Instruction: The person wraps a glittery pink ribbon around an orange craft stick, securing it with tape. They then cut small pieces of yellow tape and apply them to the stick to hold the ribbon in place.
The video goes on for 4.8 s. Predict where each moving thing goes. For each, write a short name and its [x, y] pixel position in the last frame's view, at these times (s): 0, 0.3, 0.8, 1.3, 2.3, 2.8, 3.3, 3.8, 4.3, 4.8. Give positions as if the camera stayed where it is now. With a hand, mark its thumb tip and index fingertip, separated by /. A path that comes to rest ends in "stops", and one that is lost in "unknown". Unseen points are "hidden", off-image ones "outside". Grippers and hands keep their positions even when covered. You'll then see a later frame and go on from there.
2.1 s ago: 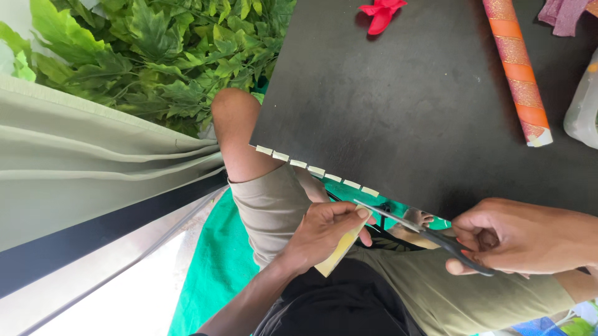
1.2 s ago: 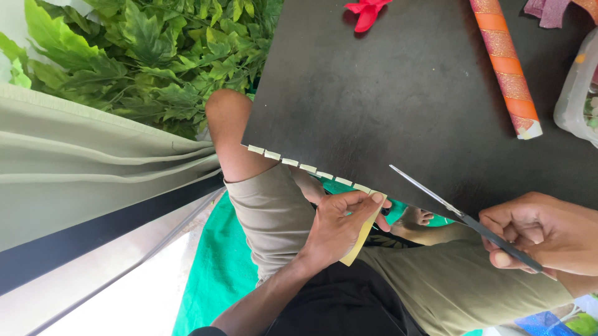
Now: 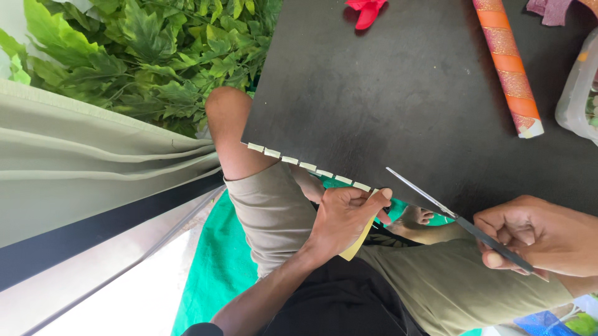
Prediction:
black-handled scissors: [459, 219] [454, 219] [467, 244] [439, 227] [437, 230] [475, 230] [483, 228] [480, 231] stops
yellow tape roll: [357, 239] [357, 241] [360, 241] [359, 241] [352, 247] [380, 252] [384, 247] stops
left hand: [389, 191]/[389, 215] [389, 190]/[390, 214] [384, 196]/[392, 213] [384, 198]/[393, 212] [380, 205]/[389, 218] [408, 208]/[412, 229] [412, 201]/[415, 227] [412, 201]/[410, 225] [410, 199]/[411, 219] [406, 194]/[411, 222]
right hand: [481, 256]/[506, 263] [481, 252]/[504, 264] [490, 284]/[528, 277] [458, 266]/[506, 258] [455, 264]/[506, 245] [494, 272]/[536, 258] [502, 272]/[537, 263] [499, 272]/[535, 266] [494, 274]/[529, 268] [494, 273]/[526, 268]

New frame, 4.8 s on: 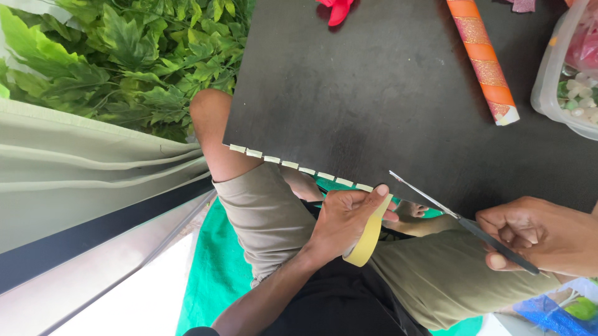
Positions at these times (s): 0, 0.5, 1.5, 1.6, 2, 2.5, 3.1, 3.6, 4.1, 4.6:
black-handled scissors: [462, 220] [475, 241] [443, 224] [444, 224] [443, 221] [454, 234] [487, 225] [485, 227] [490, 243] [473, 237]
yellow tape roll: [364, 239] [367, 238] [364, 239] [364, 239] [363, 240] [352, 253] [389, 246] stops
left hand: [386, 187]/[395, 215] [388, 197]/[396, 214] [387, 199]/[395, 214] [389, 202]/[394, 216] [385, 202]/[393, 217] [379, 216]/[385, 227] [414, 202]/[421, 212] [413, 199]/[417, 212] [411, 203]/[418, 212] [407, 204]/[418, 216]
right hand: [480, 260]/[512, 254] [499, 279]/[538, 276] [465, 260]/[512, 245] [466, 259]/[512, 244] [466, 256]/[513, 237] [475, 267]/[522, 251] [512, 270]/[549, 261] [506, 269]/[542, 262] [519, 285]/[549, 273] [501, 274]/[547, 258]

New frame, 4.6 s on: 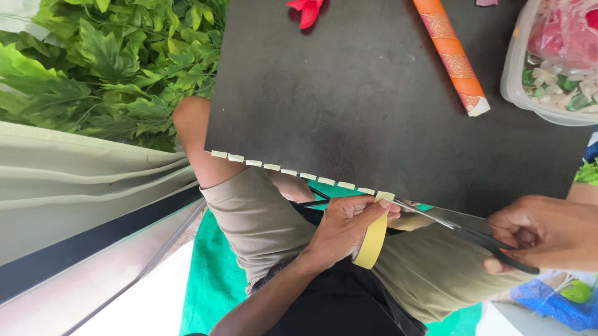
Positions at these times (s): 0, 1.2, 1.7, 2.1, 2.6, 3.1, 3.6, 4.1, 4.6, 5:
black-handled scissors: [459, 229] [445, 220] [456, 240] [452, 247] [480, 199] [486, 156] [520, 134] [475, 108] stops
yellow tape roll: [370, 241] [367, 242] [361, 262] [364, 263] [334, 240] [251, 69] [266, 56] [246, 51] stops
small piece of yellow tape: hidden hidden [386, 219] [385, 218] [413, 153] [418, 127] [427, 122] [429, 120] [431, 121] [435, 121]
left hand: [388, 200]/[400, 211] [387, 203]/[397, 213] [389, 227]/[398, 237] [392, 228]/[402, 234] [349, 201]/[360, 208] [262, 17]/[259, 35] [278, 10]/outside [409, 134]/[412, 101] [423, 122]/[429, 120] [422, 120]/[426, 120]
right hand: [487, 263]/[529, 245] [475, 243]/[515, 233] [492, 262]/[524, 247] [473, 279]/[519, 263] [495, 228]/[540, 231] [499, 190]/[516, 179] [485, 156]/[488, 145] [440, 131]/[445, 128] [442, 135]/[451, 126] [447, 136]/[458, 130]

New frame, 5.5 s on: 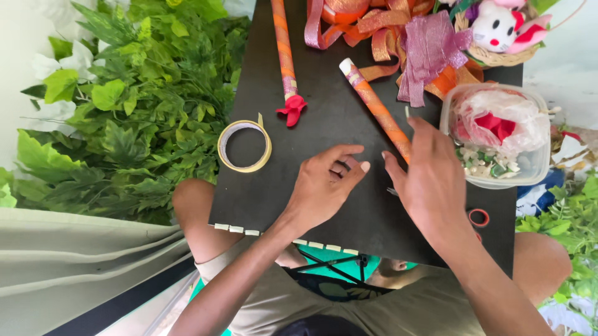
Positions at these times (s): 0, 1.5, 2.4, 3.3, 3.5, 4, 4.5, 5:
orange craft stick with white ends: [379, 113] [282, 174] [286, 183] [326, 202] [323, 198] [324, 194] [339, 182] [349, 180]
short glittery pink ribbon strip: hidden hidden hidden [392, 158] [382, 167] [390, 167] [390, 169] [387, 173]
small piece of yellow tape: [407, 112] hidden hidden [403, 96] [389, 101] [391, 102] [388, 108] [378, 110]
left hand: [365, 166]/[365, 153] [288, 97]/[312, 130] [303, 106]/[328, 136] [359, 141]/[370, 175] [359, 140]/[344, 185] [371, 163]/[344, 188] [373, 165]/[346, 186] [377, 172]/[351, 194]
right hand: [389, 153]/[411, 121] [425, 38]/[434, 7] [420, 30]/outside [401, 163]/[409, 106] [393, 171]/[392, 115] [393, 170]/[396, 115] [390, 168]/[391, 121] [393, 177]/[380, 123]

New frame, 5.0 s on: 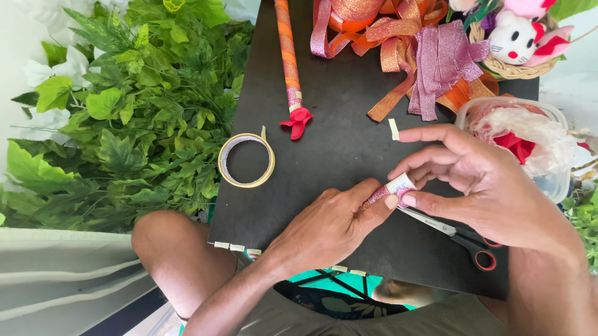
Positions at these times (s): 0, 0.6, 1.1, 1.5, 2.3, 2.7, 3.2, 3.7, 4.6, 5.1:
orange craft stick with white ends: [363, 206] [335, 215] [311, 217] [305, 219] [304, 224] [305, 225] [303, 224] [307, 221] [338, 205] [328, 242]
short glittery pink ribbon strip: [404, 198] [396, 192] [394, 206] [376, 186] [367, 182] [367, 182] [365, 182] [378, 178] [381, 179] [392, 202]
small piece of yellow tape: [393, 129] [400, 117] [387, 128] [392, 187] [380, 176] [377, 175] [377, 174] [381, 174] [380, 174] [376, 191]
left hand: [393, 198]/[363, 219] [398, 200]/[357, 213] [379, 202]/[345, 216] [375, 195]/[345, 206] [373, 191]/[344, 198] [373, 193]/[347, 196] [373, 192]/[344, 199] [373, 193]/[344, 202] [383, 189]/[335, 210] [388, 196]/[387, 235]
right hand: [409, 201]/[394, 142] [409, 196]/[399, 128] [402, 204]/[389, 143] [406, 199]/[400, 197] [383, 179]/[381, 187] [380, 180]/[386, 193] [380, 180]/[388, 194] [397, 192]/[400, 176] [393, 188]/[387, 163] [399, 209]/[386, 179]

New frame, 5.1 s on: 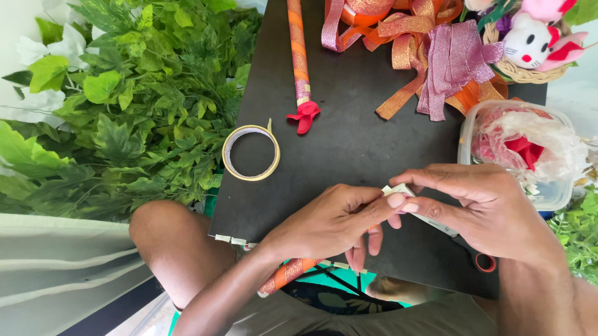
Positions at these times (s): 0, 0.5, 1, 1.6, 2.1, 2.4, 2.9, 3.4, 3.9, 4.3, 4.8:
short glittery pink ribbon strip: [404, 203] [405, 197] [389, 197] [397, 199] [390, 190] [397, 176] [392, 174] [390, 173] [389, 176] [389, 176] [391, 170]
small piece of yellow tape: [388, 190] [391, 183] [393, 184] [391, 178] [389, 173] [388, 170] [381, 168] hidden hidden hidden hidden
left hand: [402, 197]/[396, 236] [402, 187]/[393, 225] [386, 168]/[411, 214] [396, 180]/[413, 216] [392, 168]/[399, 209] [382, 161]/[391, 200] [374, 158]/[388, 202] [380, 158]/[387, 204] [380, 160]/[385, 209] [383, 159]/[388, 218] [385, 164]/[374, 208]
right hand: [409, 210]/[398, 179] [411, 208]/[396, 170] [407, 195]/[393, 169] [408, 197]/[397, 168] [405, 187]/[388, 154] [398, 188]/[391, 169] [402, 182]/[402, 188] [399, 181]/[397, 190] [396, 185]/[400, 189] [396, 184]/[380, 170] [394, 180]/[387, 180]

